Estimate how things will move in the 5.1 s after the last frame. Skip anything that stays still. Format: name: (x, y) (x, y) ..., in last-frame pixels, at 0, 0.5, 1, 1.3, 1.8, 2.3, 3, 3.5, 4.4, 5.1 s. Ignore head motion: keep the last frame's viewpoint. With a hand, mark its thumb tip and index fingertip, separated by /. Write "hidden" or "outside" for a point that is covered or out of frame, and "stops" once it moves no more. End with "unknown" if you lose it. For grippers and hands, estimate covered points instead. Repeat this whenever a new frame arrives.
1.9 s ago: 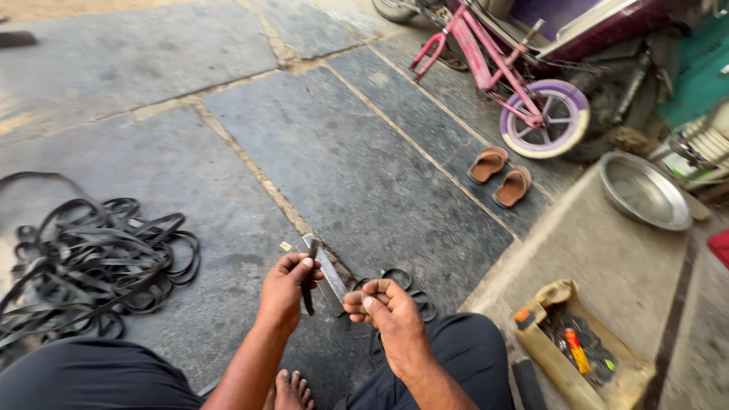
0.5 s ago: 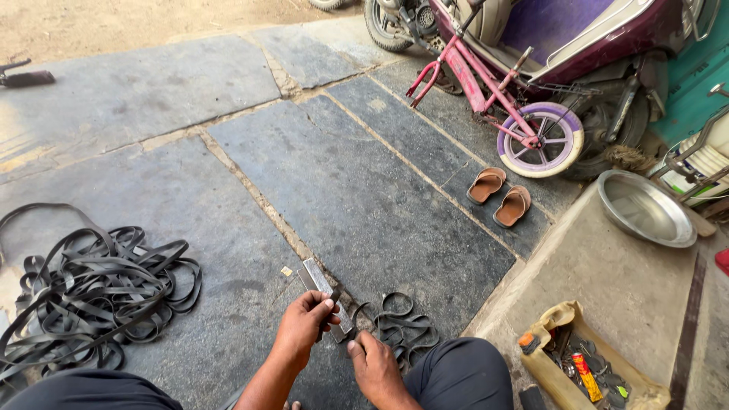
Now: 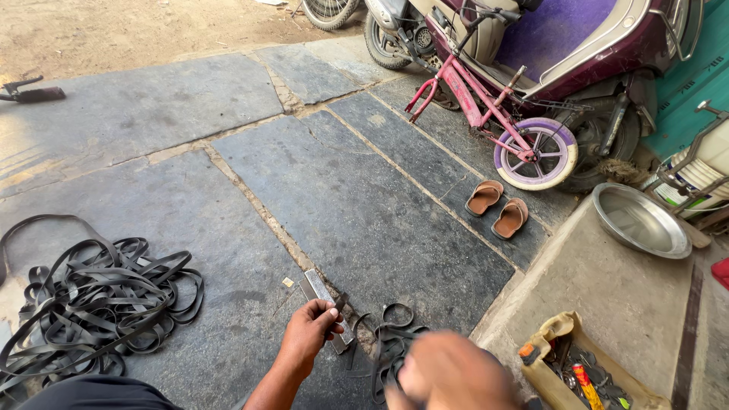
long black rubber strip: (345, 313) (345, 302) (343, 305) (343, 306) (364, 320) (372, 323) (370, 334) (361, 327) (359, 337) (359, 339)
left hand: (333, 310)/(337, 312) (337, 307)/(339, 308) (337, 310)/(338, 309) (338, 309)/(339, 308) (356, 324)/(356, 322) (361, 326)/(361, 323) (366, 335)/(363, 336) (349, 329)/(355, 319) (351, 339)/(360, 335) (352, 343)/(359, 339)
right hand: (372, 402)/(390, 373) outside/(374, 383) (359, 376)/(359, 348) (391, 299)/(388, 287) (370, 326)/(359, 317) (373, 330)/(368, 321) (371, 340)/(373, 331) (374, 337)/(376, 334) (365, 338)/(367, 335) (365, 339)/(368, 337)

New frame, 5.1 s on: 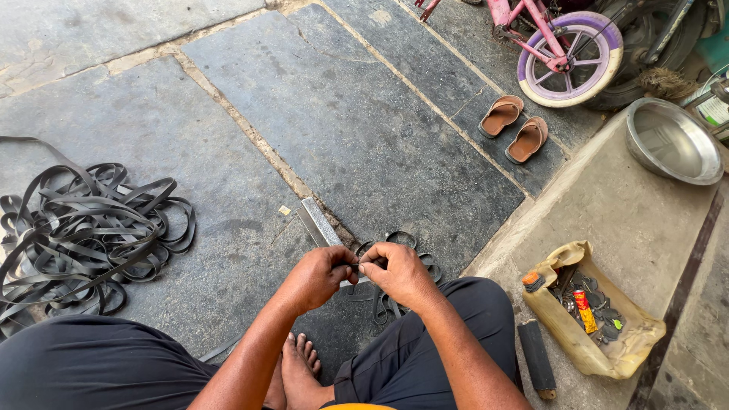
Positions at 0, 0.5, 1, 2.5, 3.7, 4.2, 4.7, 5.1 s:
long black rubber strip: (357, 268) (360, 287) (349, 279) (341, 246) (347, 227) (346, 228) (343, 228) (340, 228)
left hand: (348, 272)/(356, 267) (359, 299)/(356, 299) (341, 261)/(341, 262) (331, 257)/(320, 269) (322, 248)/(321, 251) stops
right hand: (362, 268)/(365, 265) (364, 297)/(365, 288) (428, 231)/(430, 211) (550, 392)/(554, 389) (341, 265)/(351, 258) (344, 268)/(356, 259) stops

